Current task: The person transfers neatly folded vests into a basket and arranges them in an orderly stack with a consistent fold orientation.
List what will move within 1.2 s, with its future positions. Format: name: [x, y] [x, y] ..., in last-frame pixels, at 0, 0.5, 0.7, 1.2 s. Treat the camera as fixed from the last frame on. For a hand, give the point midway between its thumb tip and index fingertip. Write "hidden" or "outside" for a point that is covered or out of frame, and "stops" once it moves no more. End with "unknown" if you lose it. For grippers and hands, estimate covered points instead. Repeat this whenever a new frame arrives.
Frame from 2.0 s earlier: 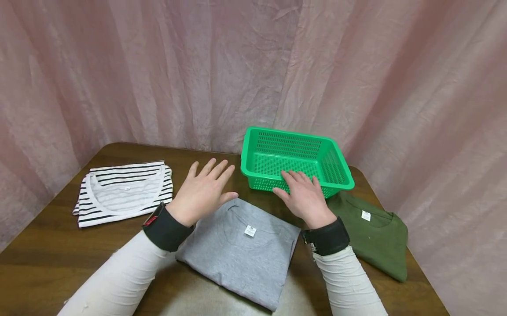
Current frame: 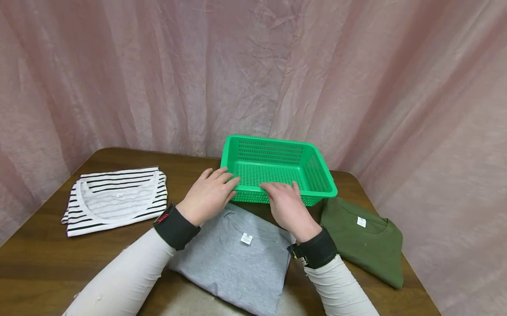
green plastic basket: [276, 171] [269, 171] [265, 170] [252, 170]
left hand: [235, 187] [227, 185] [224, 185] [215, 184]

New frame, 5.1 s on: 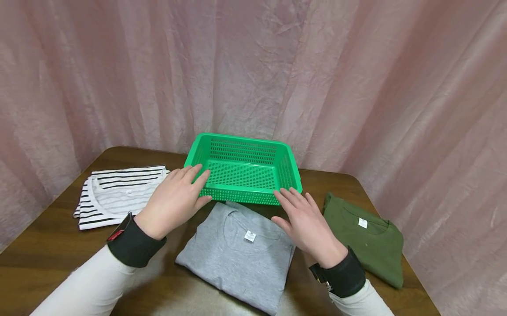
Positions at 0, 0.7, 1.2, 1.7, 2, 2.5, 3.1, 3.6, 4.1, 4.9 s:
left hand: [207, 185] [212, 200] [211, 213] [206, 224] [206, 228] [206, 232] [207, 234] [204, 241] [203, 243] [196, 234]
right hand: [272, 206] [272, 224] [276, 230] [283, 234] [284, 237] [281, 240] [279, 243] [278, 239] [277, 238] [286, 240]

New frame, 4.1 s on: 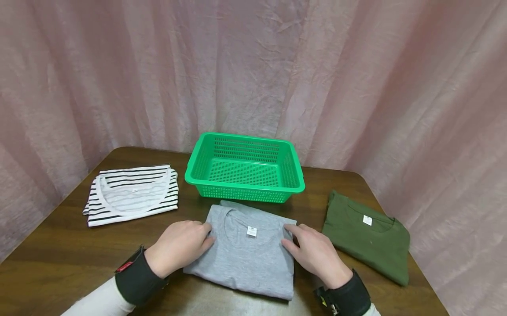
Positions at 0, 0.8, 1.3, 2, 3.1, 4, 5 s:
left hand: [207, 239] [200, 230] [202, 233] [204, 234] [208, 236] [212, 239] [213, 239]
right hand: [280, 235] [289, 237] [287, 241] [287, 243] [285, 244] stops

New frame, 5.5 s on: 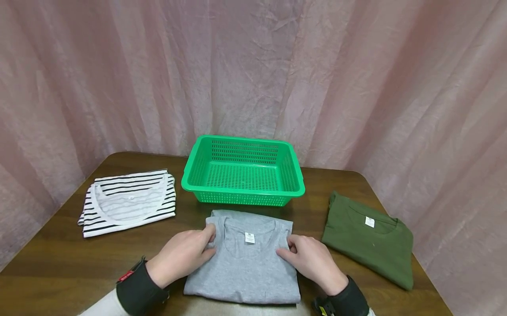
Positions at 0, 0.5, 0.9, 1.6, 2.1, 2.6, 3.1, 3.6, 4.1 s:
folded gray vest: [246, 257] [246, 258] [246, 258] [247, 257] [248, 256] [250, 252] [251, 239] [252, 222] [252, 209]
left hand: [212, 247] [213, 247] [212, 246] [212, 242] [212, 240] [212, 236] [212, 225] [211, 207] [211, 195]
right hand: [283, 252] [283, 252] [285, 251] [287, 246] [290, 246] [294, 241] [297, 231] [297, 214] [293, 201]

